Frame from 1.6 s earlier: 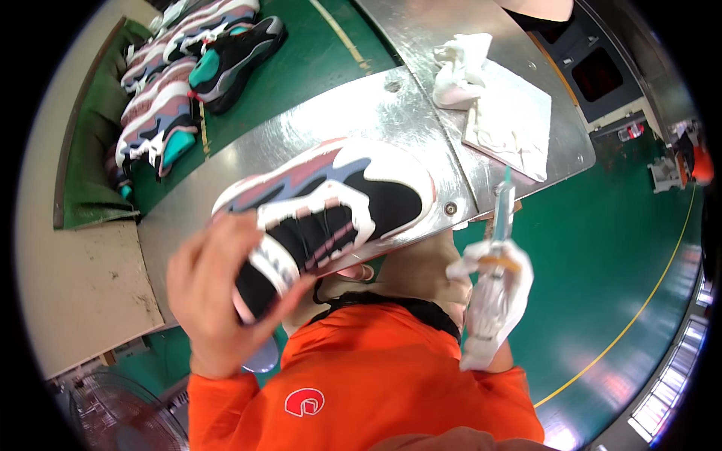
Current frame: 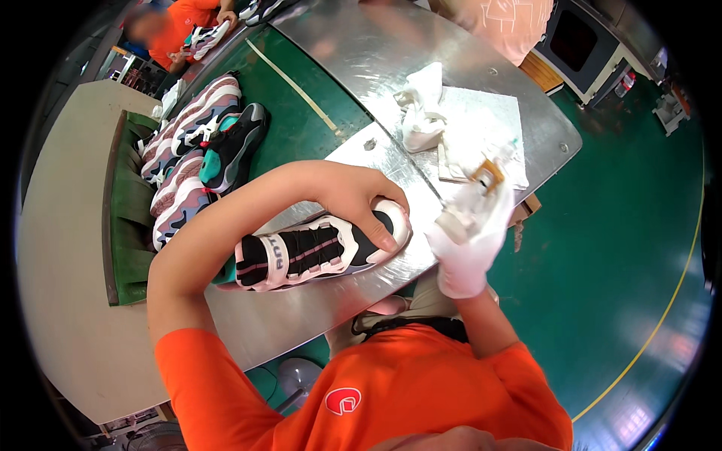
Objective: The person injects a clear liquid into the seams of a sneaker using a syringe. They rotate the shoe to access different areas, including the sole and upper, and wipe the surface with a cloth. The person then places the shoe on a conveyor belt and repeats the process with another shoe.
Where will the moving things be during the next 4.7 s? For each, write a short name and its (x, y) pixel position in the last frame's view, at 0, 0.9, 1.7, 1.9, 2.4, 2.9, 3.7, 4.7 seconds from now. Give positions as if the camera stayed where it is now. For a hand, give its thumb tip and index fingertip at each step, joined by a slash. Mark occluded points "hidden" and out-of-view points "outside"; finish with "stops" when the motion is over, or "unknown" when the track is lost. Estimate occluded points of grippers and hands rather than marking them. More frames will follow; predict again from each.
white, pink and black sneaker with teal last: (316, 246) (293, 297) (312, 240) (310, 241) (305, 237) (314, 236) (348, 250) (360, 252)
clear syringe with teal needle: (483, 183) (475, 189) (409, 115) (404, 115) (426, 118) (423, 143) (429, 199) (483, 252)
left hand: (389, 250)/(403, 219) (255, 267)/(232, 195) (279, 174)/(274, 115) (280, 174)/(276, 114) (270, 180)/(266, 119) (252, 190)/(245, 138) (253, 202)/(257, 162) (251, 198)/(258, 163)
right hand: (415, 221)/(479, 164) (471, 244)/(471, 171) (501, 139)/(389, 89) (512, 121)/(382, 85) (479, 107)/(406, 91) (469, 111)/(413, 116) (451, 201)/(411, 183) (522, 250)/(470, 239)

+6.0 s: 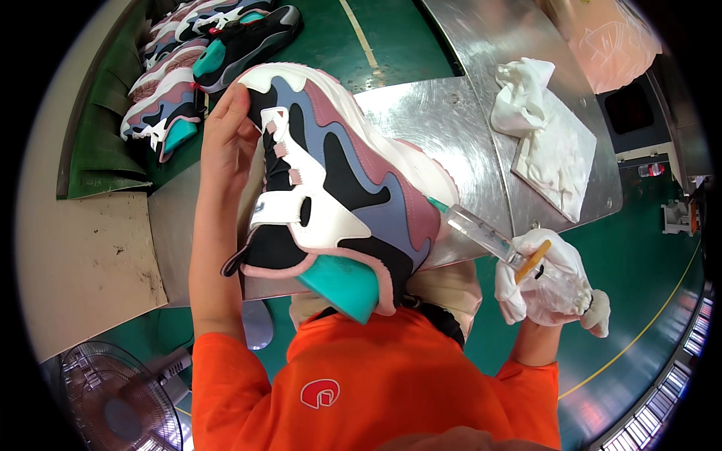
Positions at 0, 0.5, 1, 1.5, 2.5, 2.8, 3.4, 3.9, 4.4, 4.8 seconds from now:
white, pink and black sneaker with teal last: (341, 189) (336, 186) (334, 175) (334, 152) (315, 199) (321, 198) (323, 211) (341, 222) (361, 227) (367, 226)
clear syringe with teal needle: (519, 260) (518, 263) (510, 256) (502, 246) (475, 249) (476, 245) (473, 247) (482, 248) (478, 262) (472, 273)
left hand: (240, 88)/(261, 74) (239, 84)/(262, 79) (248, 79)/(279, 83) (287, 130)/(294, 104) (239, 245)/(256, 243) (246, 248)/(263, 246) (262, 276)/(278, 272) (301, 309)/(306, 291) (331, 325)/(331, 298) (335, 322)/(333, 296)
right hand: (584, 311)/(511, 241) (576, 287)/(511, 238) (563, 279)/(505, 232) (541, 257)/(501, 221) (514, 272)/(466, 227) (524, 280)/(464, 225) (536, 307)/(456, 232) (562, 351)/(478, 231) (540, 380)/(470, 242) (514, 392)/(470, 251)

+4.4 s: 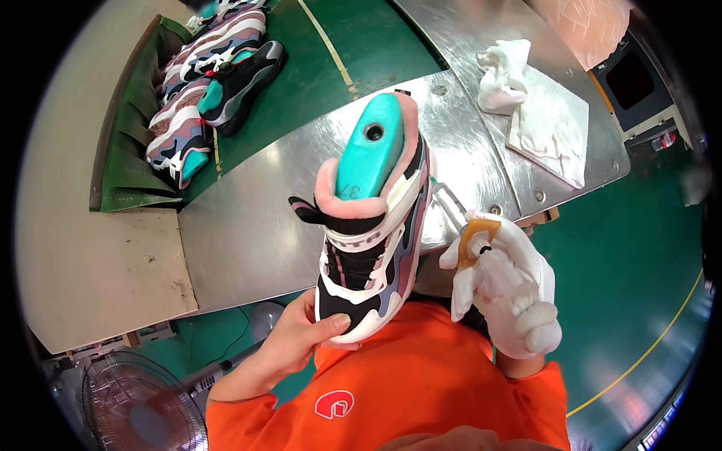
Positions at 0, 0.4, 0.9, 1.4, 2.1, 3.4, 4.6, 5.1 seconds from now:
white, pink and black sneaker with teal last: (370, 223) (375, 221) (356, 201) (344, 177) (342, 156) (287, 200) (270, 191) (290, 196)
clear syringe with teal needle: (474, 231) (469, 244) (507, 226) (493, 183) (477, 176) stops
crumpled white cloth: (503, 77) (503, 77) (503, 77) (503, 77) (503, 76) (377, 167) (507, 78) (515, 69)
left hand: (348, 316)/(349, 295) (351, 313)/(351, 293) (284, 261)/(289, 247) (332, 187)/(315, 129) (320, 149)/(316, 124) (283, 235)/(226, 191) (260, 225)/(246, 195) (295, 235)/(225, 200)
right hand: (545, 330)/(467, 215) (520, 349)/(468, 225) (484, 316)/(509, 206) (450, 250)/(491, 163) (508, 81)/(514, 58) (398, 175)/(365, 140) (535, 61)/(527, 37) (380, 188)/(339, 121)

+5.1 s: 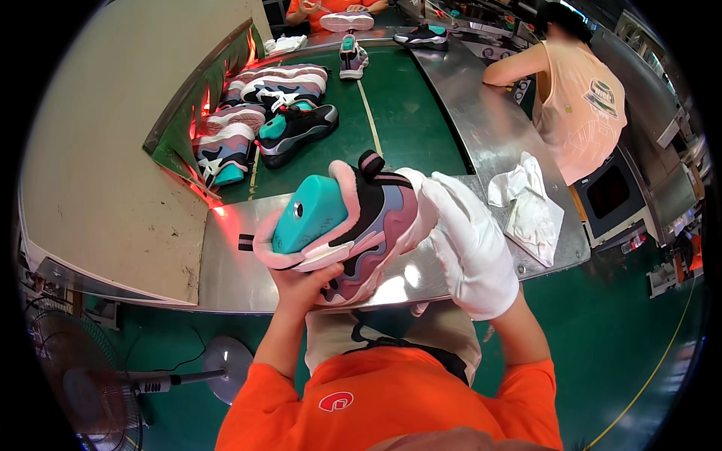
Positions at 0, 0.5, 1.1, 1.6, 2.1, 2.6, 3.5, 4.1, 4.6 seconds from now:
white, pink and black sneaker with teal last: (344, 233) (349, 256) (357, 266) (373, 275) (371, 289) (373, 285) (384, 270) (388, 207) (375, 219)
clear syringe with teal needle: (477, 252) (474, 253) (474, 252) (476, 250) (484, 254) (485, 254) (531, 257) (522, 244) (529, 247)
left hand: (339, 265)/(281, 217) (312, 272)/(304, 258) (326, 281)/(325, 266) (363, 284)/(373, 276) (375, 319)/(389, 313) (377, 315)/(389, 308) (367, 280)/(379, 270) (377, 207)/(360, 178) (353, 229)/(336, 204)
right hand: (440, 235)/(439, 187) (460, 307)/(478, 239) (474, 305)/(472, 249) (480, 299)/(478, 252) (477, 301)/(479, 251) (477, 302)/(483, 247) (506, 304)/(532, 248) (488, 271)/(531, 233) (493, 284)/(534, 239)

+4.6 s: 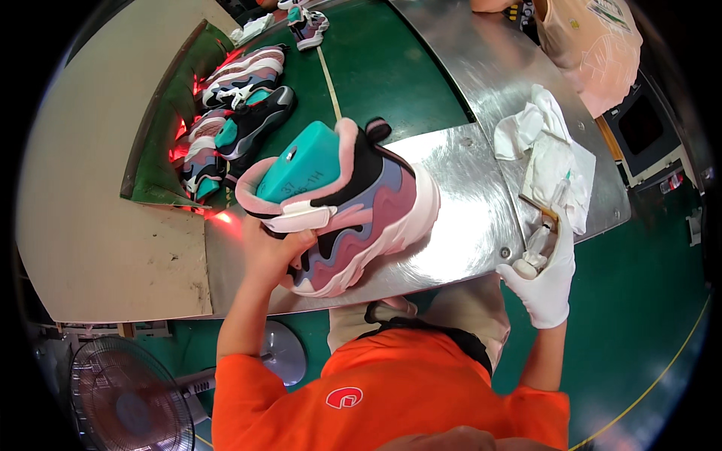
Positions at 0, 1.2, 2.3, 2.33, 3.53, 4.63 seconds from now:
white, pink and black sneaker with teal last: (342, 209) (371, 236) (370, 230) (370, 230) (382, 226) (376, 210)
clear syringe with teal needle: (548, 214) (479, 179) (490, 290) (490, 290) (495, 228) (555, 230)
left hand: (311, 231)/(297, 199) (337, 236)/(326, 201) (347, 249)/(329, 213) (348, 249)/(330, 214) (370, 239)/(338, 188) (347, 201)/(334, 187)
right hand: (501, 265)/(553, 205) (461, 243)/(462, 178) (500, 397)/(527, 349) (499, 397)/(527, 348) (456, 308)/(497, 214) (521, 293)/(557, 222)

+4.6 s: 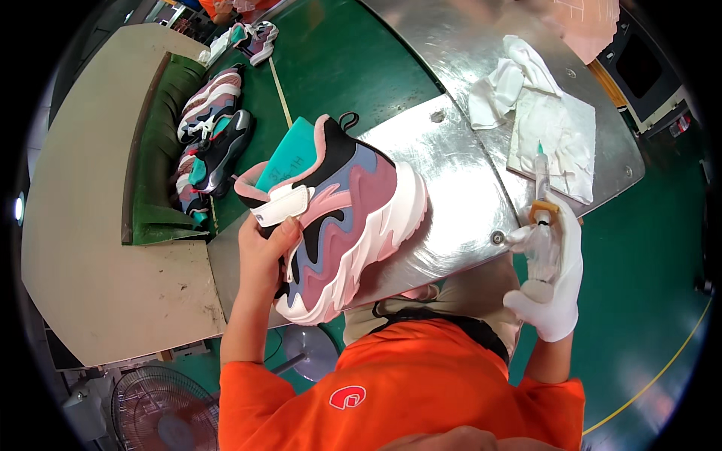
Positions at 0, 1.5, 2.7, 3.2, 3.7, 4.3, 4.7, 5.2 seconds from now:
white, pink and black sneaker with teal last: (333, 220) (356, 224) (348, 230) (319, 250) (316, 250) (307, 246) (311, 251) (296, 254)
clear syringe with teal needle: (544, 210) (478, 282) (533, 254) (417, 166) (457, 70) (439, 197) (405, 188) (442, 198)
left hand: (294, 220)/(291, 203) (359, 252)/(309, 181) (338, 254)/(280, 198) (335, 281)/(268, 255) (316, 284)/(251, 255) (293, 275)/(252, 238) (319, 285)/(257, 252) (293, 289)/(240, 254)
right hand: (506, 292)/(548, 199) (473, 395)/(493, 266) (515, 344)/(538, 231) (390, 290)/(425, 136) (453, 259)/(483, 33) (411, 288)/(414, 183) (415, 256)/(347, 197) (435, 270)/(374, 205)

